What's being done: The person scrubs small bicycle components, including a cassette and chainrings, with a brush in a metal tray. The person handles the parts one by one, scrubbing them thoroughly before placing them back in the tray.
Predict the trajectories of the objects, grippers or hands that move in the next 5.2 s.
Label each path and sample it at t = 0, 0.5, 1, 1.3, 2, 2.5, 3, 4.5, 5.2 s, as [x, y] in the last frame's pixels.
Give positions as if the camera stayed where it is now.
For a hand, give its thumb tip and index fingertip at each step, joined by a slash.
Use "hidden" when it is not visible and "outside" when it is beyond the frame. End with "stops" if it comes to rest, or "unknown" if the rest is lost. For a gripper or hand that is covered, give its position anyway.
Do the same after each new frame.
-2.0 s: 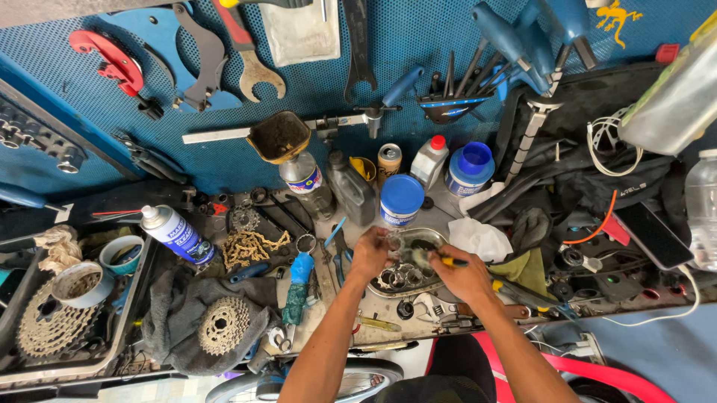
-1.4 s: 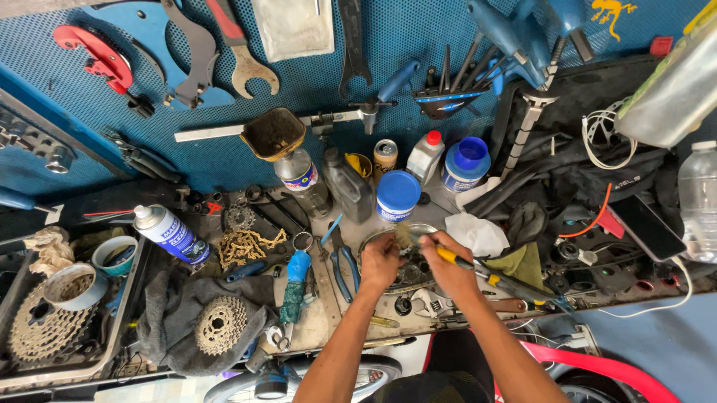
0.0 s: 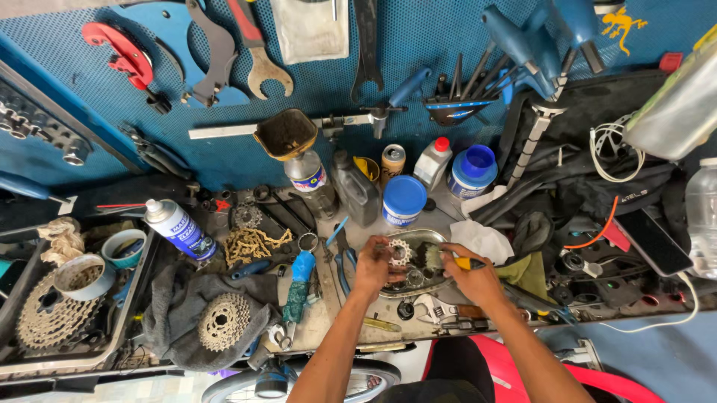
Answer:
yellow-handled brush: [457, 262] [433, 263] [444, 259] [448, 263] [438, 263] [451, 261] [430, 258] [437, 270] [443, 271]
left hand: [389, 252]/[388, 244] [395, 264]/[398, 258] [392, 257]/[391, 248] [390, 250]/[394, 244] [390, 244]/[397, 245] [403, 258]/[400, 251] [390, 255]/[389, 247] [387, 253]/[387, 245] [389, 249]/[393, 249]
right hand: [445, 260]/[443, 252] [417, 256]/[416, 256] [425, 252]/[425, 249] [431, 254]/[435, 253] [421, 257]/[423, 258] [439, 261]/[444, 254] [417, 251]/[418, 251] [424, 268]/[426, 259] [430, 267]/[430, 260]

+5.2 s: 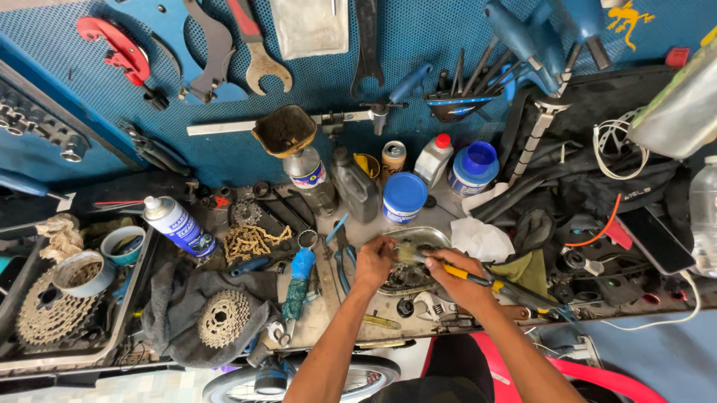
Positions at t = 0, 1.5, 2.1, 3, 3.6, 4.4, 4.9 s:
yellow-handled brush: [445, 268] [443, 256] [446, 254] [466, 263] [454, 263] [458, 254] [466, 263]
small silver sprocket: [394, 251] [398, 251] [398, 245] [393, 227] [310, 247] [225, 319] [225, 319]
left hand: [391, 245]/[395, 245] [398, 253]/[402, 249] [391, 244]/[393, 239] [404, 242]/[405, 237] [322, 259]/[324, 248] [336, 273]/[334, 261] [399, 282]/[385, 259]
right hand: [432, 263]/[431, 256] [428, 249]/[428, 242] [433, 249]/[430, 248] [454, 262]/[453, 258] [437, 255]/[439, 247] [444, 247]/[445, 241] [455, 257]/[456, 252]

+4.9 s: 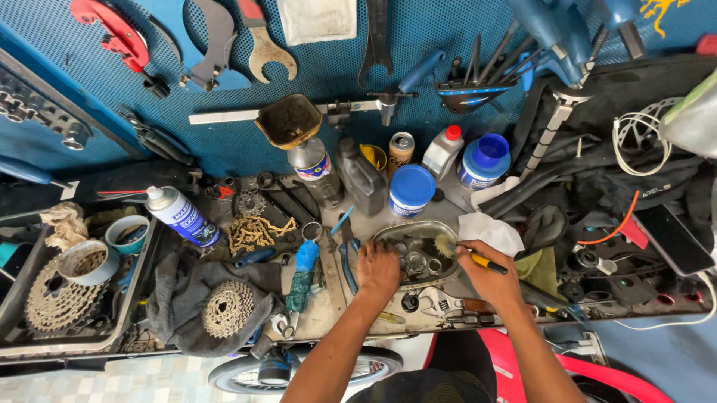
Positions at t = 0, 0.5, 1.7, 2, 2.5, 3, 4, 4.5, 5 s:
yellow-handled brush: [472, 256] [440, 266] [462, 252] [441, 271] [445, 272] [455, 265] [439, 254] [457, 260] [447, 252]
small silver sprocket: hidden [382, 241] [404, 243] [404, 241] [397, 251] [400, 243] [401, 244] [396, 239] [402, 242]
left hand: [401, 273]/[388, 250] [385, 247]/[381, 240] [401, 244]/[403, 233] [400, 240]/[405, 231] [392, 242]/[395, 238] [400, 252]/[399, 230] [401, 245]/[405, 238] [395, 236]/[398, 227] [400, 236]/[402, 226]
right hand: [460, 251]/[461, 245] [429, 268]/[434, 259] [444, 241]/[444, 243] [427, 263]/[429, 261] [430, 271]/[432, 258] [445, 269]/[448, 258] [428, 249]/[431, 243] [440, 249]/[436, 253] [431, 245]/[432, 248]

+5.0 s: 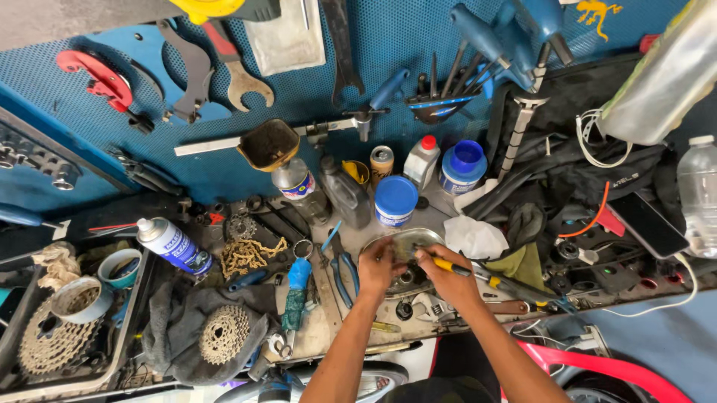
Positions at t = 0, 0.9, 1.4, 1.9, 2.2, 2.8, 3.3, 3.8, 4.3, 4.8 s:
yellow-handled brush: [437, 262] [437, 259] [433, 276] [442, 269] [446, 270] [450, 265] [437, 269] [443, 274] [469, 270] [467, 274]
small silver sprocket: [394, 256] [390, 260] [387, 250] [392, 261] [391, 267] [392, 258] [387, 263] [392, 261] [358, 256] [318, 249]
left hand: [392, 250]/[393, 240] [386, 258]/[392, 251] [383, 250]/[387, 241] [384, 255]/[385, 253] [384, 256]/[386, 255] [394, 268]/[392, 245] [387, 264]/[390, 256] [389, 257]/[387, 255] [411, 244]/[412, 237] [328, 259]/[330, 253]
right hand: [421, 256]/[423, 260] [421, 254]/[422, 251] [418, 273]/[420, 267] [427, 271]/[428, 260] [428, 271]/[426, 259] [438, 265]/[442, 258] [421, 262]/[424, 261] [428, 265]/[432, 265] [456, 263]/[456, 259] [451, 268]/[455, 263]

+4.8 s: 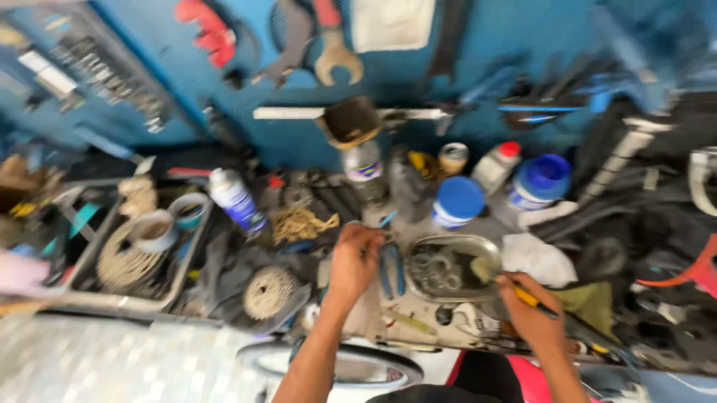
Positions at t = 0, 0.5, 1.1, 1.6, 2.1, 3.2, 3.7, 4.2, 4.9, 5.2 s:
yellow-handled brush: [516, 290] [488, 277] [513, 278] [504, 283] [502, 283] [502, 279] [497, 275] [489, 267] [474, 284] [477, 278]
small silver sprocket: [366, 232] [244, 299] [265, 293] stops
left hand: [375, 243]/[377, 238] [240, 289]/[236, 287] [441, 284]/[444, 254] [436, 281]/[440, 260] [428, 267]/[436, 251] [427, 275]/[428, 257] [429, 247]/[427, 241] [431, 252]/[438, 246] [433, 251]/[443, 246] [432, 251]/[438, 249]
right hand: [500, 280]/[505, 276] [476, 271]/[480, 267] [499, 270]/[501, 267] [491, 276]/[495, 273] [490, 278]/[492, 274] [489, 275]/[493, 273] [484, 273]/[492, 266] [472, 255]/[472, 255] [462, 276]/[464, 269] [468, 278]/[468, 264]

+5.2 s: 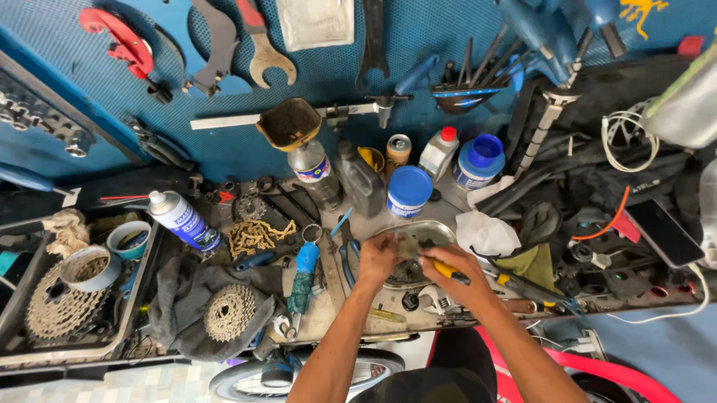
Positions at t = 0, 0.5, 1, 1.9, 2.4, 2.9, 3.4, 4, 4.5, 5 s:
yellow-handled brush: [436, 265] [450, 260] [439, 257] [445, 270] [443, 259] [449, 264] [448, 251] [438, 251] [448, 252] [434, 266]
small silver sprocket: [398, 246] [398, 251] [396, 254] [397, 242] [398, 246] [409, 259] [401, 255] [402, 250] [400, 249] [396, 243]
left hand: [393, 246]/[399, 243] [389, 247]/[395, 245] [395, 253]/[398, 246] [391, 244]/[387, 248] [395, 246]/[398, 235] [410, 255]/[411, 244] [403, 254]/[407, 239] [400, 250]/[407, 244] [395, 243]/[405, 238] [392, 239]/[402, 238]
right hand: [428, 267]/[426, 254] [440, 261]/[443, 252] [424, 253]/[426, 248] [430, 264]/[431, 255] [428, 256]/[430, 252] [435, 262]/[438, 256] [434, 249]/[437, 247] [423, 247]/[425, 244] [432, 246]/[435, 246] [424, 264]/[424, 255]

